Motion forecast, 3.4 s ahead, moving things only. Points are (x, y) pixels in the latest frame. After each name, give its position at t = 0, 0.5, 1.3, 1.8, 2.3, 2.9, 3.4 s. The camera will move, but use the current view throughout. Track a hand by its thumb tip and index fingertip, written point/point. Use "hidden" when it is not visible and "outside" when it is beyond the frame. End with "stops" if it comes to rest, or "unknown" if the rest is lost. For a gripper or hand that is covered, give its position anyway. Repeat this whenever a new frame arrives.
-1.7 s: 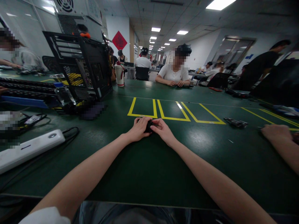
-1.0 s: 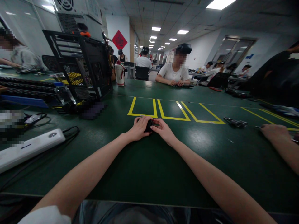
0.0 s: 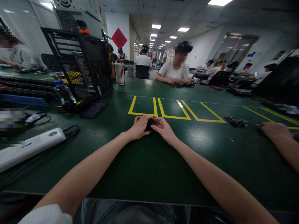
small black computer mouse: (149, 124) (149, 125) (149, 125) (150, 125) (151, 125) (150, 123) (148, 155)
left hand: (150, 131)/(153, 119) (150, 131)/(153, 119) (149, 131)/(153, 119) (149, 131)/(153, 119) (150, 131)/(152, 119) (153, 128)/(149, 116) (145, 167)/(157, 148)
right hand: (153, 126)/(153, 121) (152, 127)/(153, 121) (152, 130)/(153, 122) (152, 130)/(152, 122) (155, 131)/(153, 120) (154, 129)/(156, 120) (151, 159)/(149, 139)

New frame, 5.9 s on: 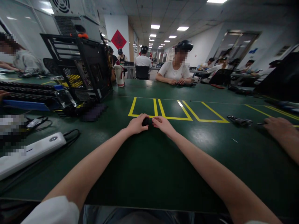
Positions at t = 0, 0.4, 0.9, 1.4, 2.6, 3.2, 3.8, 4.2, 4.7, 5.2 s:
right hand: (152, 120)/(152, 120) (149, 123)/(148, 119) (148, 128)/(148, 122) (148, 125)/(148, 120) (148, 126)/(149, 121) (148, 126)/(149, 121) (148, 126)/(149, 122) (148, 128)/(148, 122) (148, 127)/(148, 120) (148, 126)/(148, 120)

